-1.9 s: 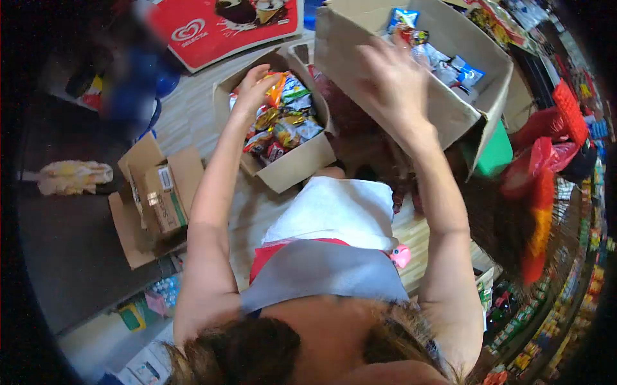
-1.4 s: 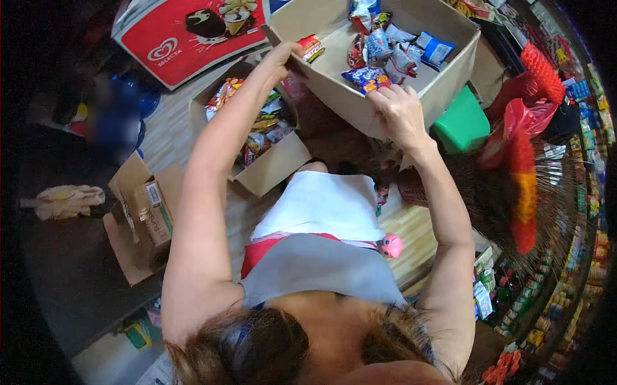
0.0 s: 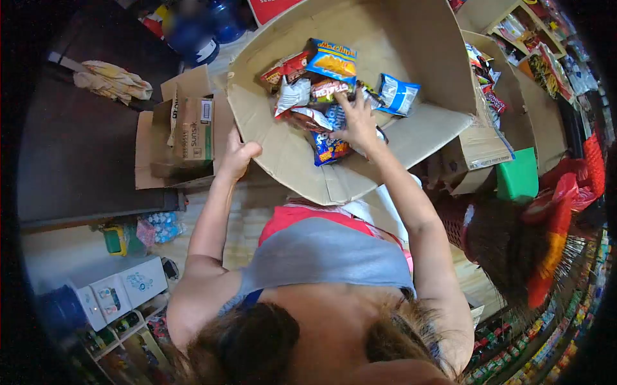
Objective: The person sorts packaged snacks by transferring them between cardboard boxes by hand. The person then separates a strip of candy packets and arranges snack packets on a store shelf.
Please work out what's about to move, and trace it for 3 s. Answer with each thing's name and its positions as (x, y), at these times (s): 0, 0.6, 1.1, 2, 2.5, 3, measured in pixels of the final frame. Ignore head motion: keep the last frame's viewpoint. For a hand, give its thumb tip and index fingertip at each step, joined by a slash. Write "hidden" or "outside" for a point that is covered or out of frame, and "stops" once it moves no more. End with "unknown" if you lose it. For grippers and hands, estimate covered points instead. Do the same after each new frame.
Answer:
wide plain cardboard box: (352, 101) (347, 103) (338, 109) (208, 149) stops
small yellow and black snack packet: (368, 94) (368, 94) (365, 93) (333, 53) hidden hidden
silver and red snack packet: (292, 95) (292, 95) (292, 95) (292, 95) (254, 158) (307, 59)
left hand: (257, 146)/(255, 115) (261, 149)/(257, 118) (250, 144)/(239, 112) (108, 187)/(101, 174) unknown
right hand: (338, 136)/(339, 94) (347, 124)/(339, 92) (362, 101)/(359, 97) (340, 60)/(345, 49) (258, 155)/(245, 137) (313, 57)/(330, 33)

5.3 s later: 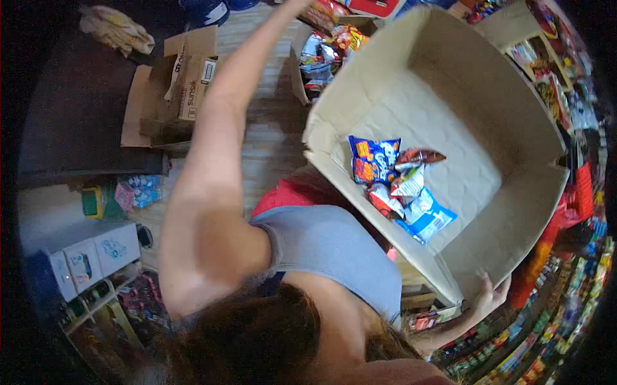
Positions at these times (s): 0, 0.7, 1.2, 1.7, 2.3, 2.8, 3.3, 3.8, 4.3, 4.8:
wide plain cardboard box: (436, 159) (448, 185) (448, 185) (448, 185) (448, 185) (448, 185) (436, 181) (344, 96) (164, 73) (128, 88)
brown pretzel packet: (323, 13) hidden hidden hidden (342, 88) stops
bunch of blue and red snack packets: (395, 183) (393, 186) (392, 191) (398, 186) (452, 68) (369, 51) (351, 62) stops
left hand: outside (392, 195)/(428, 176) (387, 201)/(422, 179) (412, 179)/(418, 177) (473, 78)/(480, 66) (367, 30)/(365, 24) (393, 97)/(406, 83) (153, 52)/(139, 6) (75, 154)/(56, 163) (130, 118)/(105, 140)
right hand: (482, 273)/(500, 260) (408, 219)/(414, 171) (416, 224)/(421, 184) (421, 217)/(437, 190) (501, 126)/(519, 98) (417, 40)/(401, 16) (515, 206)/(524, 180) (530, 161)/(543, 138) (395, 156)/(385, 134) (411, 188)/(407, 170)

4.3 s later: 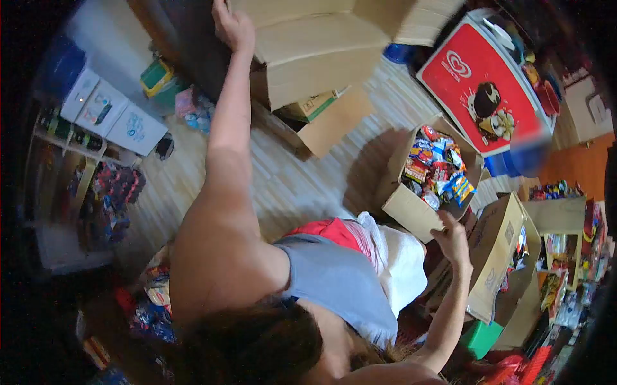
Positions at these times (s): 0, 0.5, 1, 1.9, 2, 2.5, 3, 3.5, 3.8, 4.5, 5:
small deep cardboard box: (432, 178) (432, 178) (451, 183) (416, 157) (418, 158) (440, 171) (451, 200) (463, 197) (472, 200) (489, 222) (489, 222)
wide plain cardboard box: (333, 43) (285, 24) (306, 25) stops
large cardboard box with QR-code flap: (503, 260) (503, 260) (503, 260) (503, 260) (503, 260) (503, 260) (503, 260) (503, 260) (503, 260) (495, 267) (517, 276)
left hand: (237, 10)/outside (276, 43)/(245, 35) (407, 160)/(395, 138) (401, 126)/(402, 123) (408, 123)/(408, 122) (428, 126)/(424, 121) (467, 174)/(472, 176) (438, 167)/(432, 149) (448, 187)/(448, 174) (453, 189)/(457, 170) (511, 238)/(508, 228)
right hand: (435, 234)/(440, 213) (422, 271)/(428, 256) (450, 225)/(460, 225) (447, 201)/(445, 206) (466, 195)/(460, 204) (451, 195)/(449, 198) (450, 217)/(452, 212) (480, 219)/(481, 218) (477, 229)/(477, 229) (501, 293)/(504, 300) (497, 277)/(511, 268)

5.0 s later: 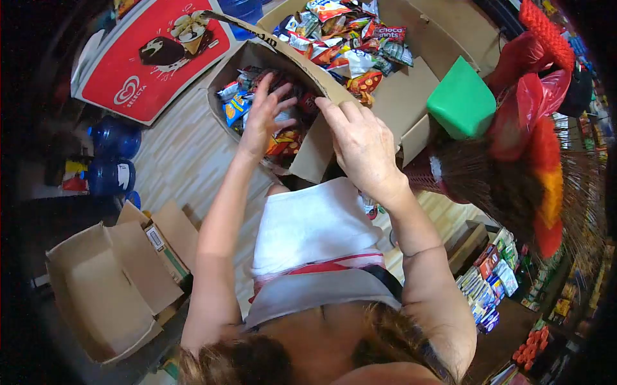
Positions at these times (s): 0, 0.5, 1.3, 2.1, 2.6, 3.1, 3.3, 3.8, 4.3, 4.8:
small deep cardboard box: (265, 116) (265, 116) (265, 116) (255, 103) (214, 134) (216, 128) (219, 124) (207, 126) (250, 120) (250, 126)
large cardboard box with QR-code flap: (357, 67) (357, 68) (363, 41) (344, 51) (329, 73) (342, 59) (342, 58) (350, 57) stops
orange Vcut chip bag: (364, 86) (364, 86) (364, 86) (364, 86) (364, 86) (364, 86) (364, 86) (364, 86) (364, 86) (336, 72)
white and green snack bag: (355, 64) (355, 64) (355, 64) (355, 64) (355, 64) (355, 64) (355, 64) (355, 64) (345, 48) (352, 48)
left hand: (272, 93)/(271, 78) (343, 68)/(342, 47) (365, 42)/(349, 25) (254, 143)/(254, 138) (186, 182)/(186, 175) (258, 157)/(253, 145) (249, 143)/(251, 133) (220, 136)/(217, 126) (310, 122)/(304, 117) (282, 133)/(281, 126)
right hand: (337, 135)/(324, 105) (364, 118)/(368, 95) (405, 119)/(410, 99) (401, 126)/(411, 114) (336, 150)/(332, 138) (335, 76)/(318, 52) (342, 72)/(324, 48) (343, 64)/(330, 48) (339, 57)/(347, 34) (354, 67)/(348, 49)

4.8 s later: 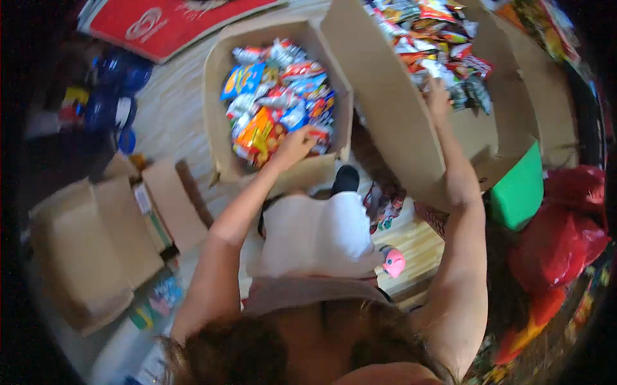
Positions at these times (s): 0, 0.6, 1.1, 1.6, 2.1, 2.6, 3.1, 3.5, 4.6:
small deep cardboard box: (280, 104) (280, 104) (280, 104) (280, 104) (280, 104) (280, 104) (281, 105) (234, 104) (258, 119)
orange Vcut chip bag: (260, 136) (260, 136) (260, 136) (249, 132) (205, 114) (205, 110) (226, 112) stops
orange Vcut chip bag: (436, 116) (394, 119) (249, 80) (218, 97) stops
white and green snack bag: (434, 73) (347, 87) (289, 136) (284, 135) (307, 118) (299, 125) (209, 159) stops
left hand: (317, 142)/(318, 131) (301, 130)/(305, 104) (281, 130)/(273, 123) (239, 131)/(234, 127) (188, 112)/(180, 104) (189, 105)/(178, 95) (260, 184)/(252, 164) (163, 166)/(163, 157) (244, 168)/(252, 156)
right hand: (425, 95)/(429, 72) (389, 134)/(368, 126) (300, 60)/(303, 44) (286, 155)/(282, 128) (320, 117)/(330, 100) (318, 130)/(318, 114) (338, 135)/(325, 121) (271, 159)/(257, 154) (329, 164)/(330, 153)

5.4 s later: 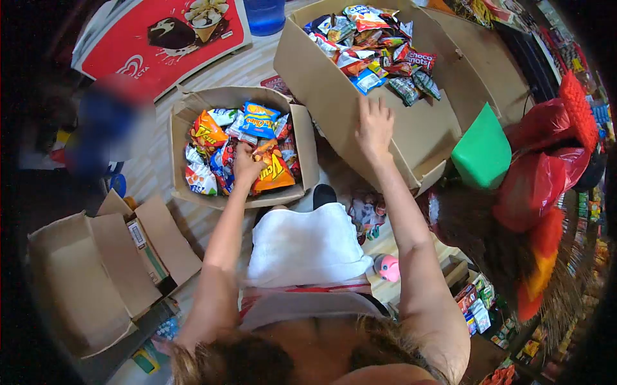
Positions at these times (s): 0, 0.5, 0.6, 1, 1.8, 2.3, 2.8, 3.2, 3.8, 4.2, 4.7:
orange Vcut chip bag: (272, 167) (264, 165) (264, 169) (207, 135) (210, 130) stops
black and orange Piattos bag: hidden hidden hidden hidden (356, 65) (358, 61) (279, 144) (240, 149) (199, 132) stops
yellow and blue snack bag: hidden hidden hidden hidden hidden hidden hidden hidden (325, 31) (330, 30) (253, 67)
left hand: (265, 165)/(252, 150) (261, 186)/(249, 146) (255, 179)/(244, 147) (200, 140)/(186, 137) (267, 150)/(264, 131) (292, 141)/(259, 93) (266, 179)/(260, 151) (222, 171)/(215, 140) (188, 144)/(172, 127) (194, 148)/(188, 132) (239, 89)/(247, 79)
right hand: (357, 124)/(360, 98) (275, 180)/(274, 154) (272, 174)/(273, 149) (352, 60)/(353, 48) (352, 77)/(353, 66) (388, 62)/(390, 58) (279, 148)/(292, 118) (270, 123)/(276, 114) (336, 30)/(321, 16) (335, 24)/(332, 18) (289, 57)/(275, 50)

